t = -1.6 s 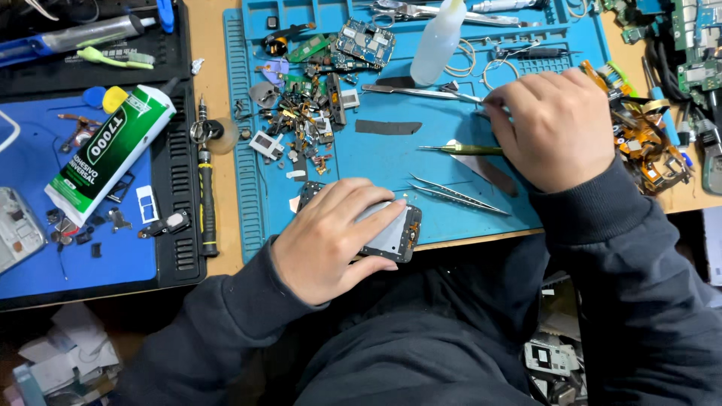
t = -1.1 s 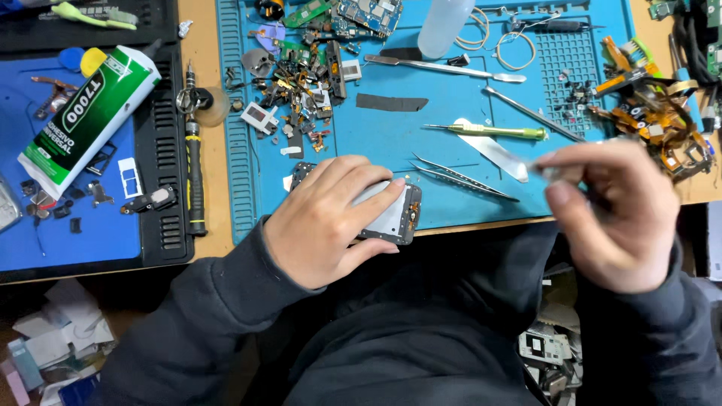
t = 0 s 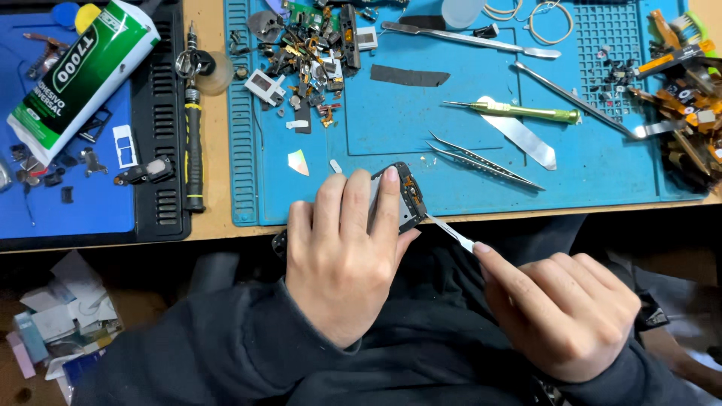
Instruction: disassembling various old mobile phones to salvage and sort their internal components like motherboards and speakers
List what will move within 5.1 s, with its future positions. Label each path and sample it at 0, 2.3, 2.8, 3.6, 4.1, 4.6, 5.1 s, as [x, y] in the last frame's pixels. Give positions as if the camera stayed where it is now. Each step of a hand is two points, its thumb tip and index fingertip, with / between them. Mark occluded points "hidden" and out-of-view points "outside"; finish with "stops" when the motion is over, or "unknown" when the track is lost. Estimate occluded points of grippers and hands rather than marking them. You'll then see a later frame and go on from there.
black and silver phone chassis: [372, 205] hidden hidden [363, 148] [365, 184] [370, 167] [370, 169]
thin metal scalpel: [463, 240] hidden [466, 232] [482, 255] [432, 235] [436, 181] [437, 188]
right hand: [491, 263]/[479, 247] [471, 224]/[469, 206] [467, 228]/[474, 230] [496, 284]/[485, 255] [453, 258]/[445, 243] [453, 210]/[447, 186] [459, 219]/[448, 194]

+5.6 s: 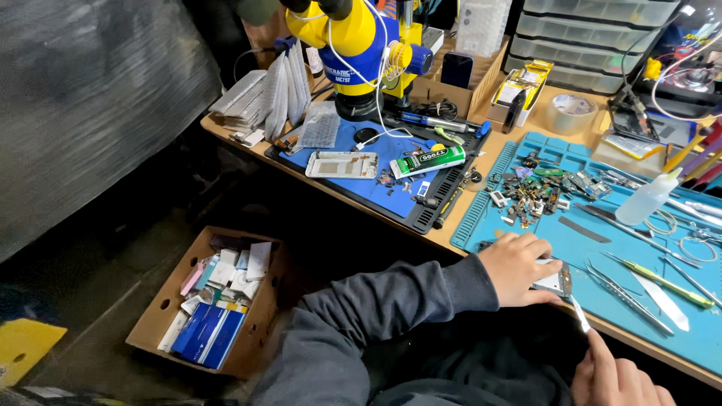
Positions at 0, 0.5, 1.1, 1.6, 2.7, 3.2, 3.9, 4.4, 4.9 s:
black and silver phone chassis: [541, 274] [543, 275] [546, 273] [535, 268] [535, 256] [541, 250] stops
thin metal scalpel: [583, 321] [584, 321] [589, 332] [581, 318] [586, 312] [591, 311] [589, 311] [596, 301] [589, 299]
left hand: [558, 303]/[559, 264] [558, 303]/[558, 265] [566, 302]/[561, 260] [554, 301]/[557, 260] [568, 289]/[565, 274] [571, 280]/[573, 275] [573, 263]/[570, 270] stops
right hand: [595, 357]/[592, 330] [592, 347]/[591, 330] [601, 363]/[596, 338] [590, 349]/[592, 327] [610, 340]/[600, 316] [614, 338]/[604, 316] [618, 341]/[601, 318] [622, 326]/[605, 304] [614, 330]/[598, 300]

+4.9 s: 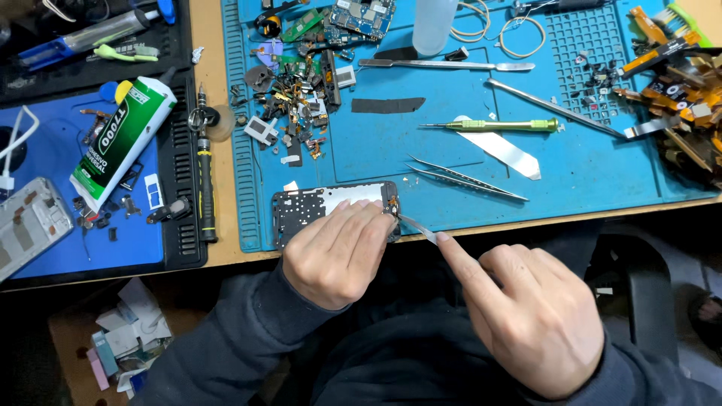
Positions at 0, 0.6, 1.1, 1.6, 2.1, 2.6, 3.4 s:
thin metal scalpel: [430, 236] [427, 232] [440, 222] [425, 219] [424, 223] [426, 224] [429, 226]
left hand: [391, 221]/[387, 218] [386, 222]/[386, 218] [372, 216]/[372, 212] [376, 226]/[376, 220] [381, 227]/[381, 222] stops
right hand: [471, 265]/[440, 234] [462, 269]/[438, 237] [468, 234]/[453, 220] [455, 233]/[435, 217] [446, 251]/[434, 223] [456, 253]/[439, 230] [451, 251]/[440, 226]

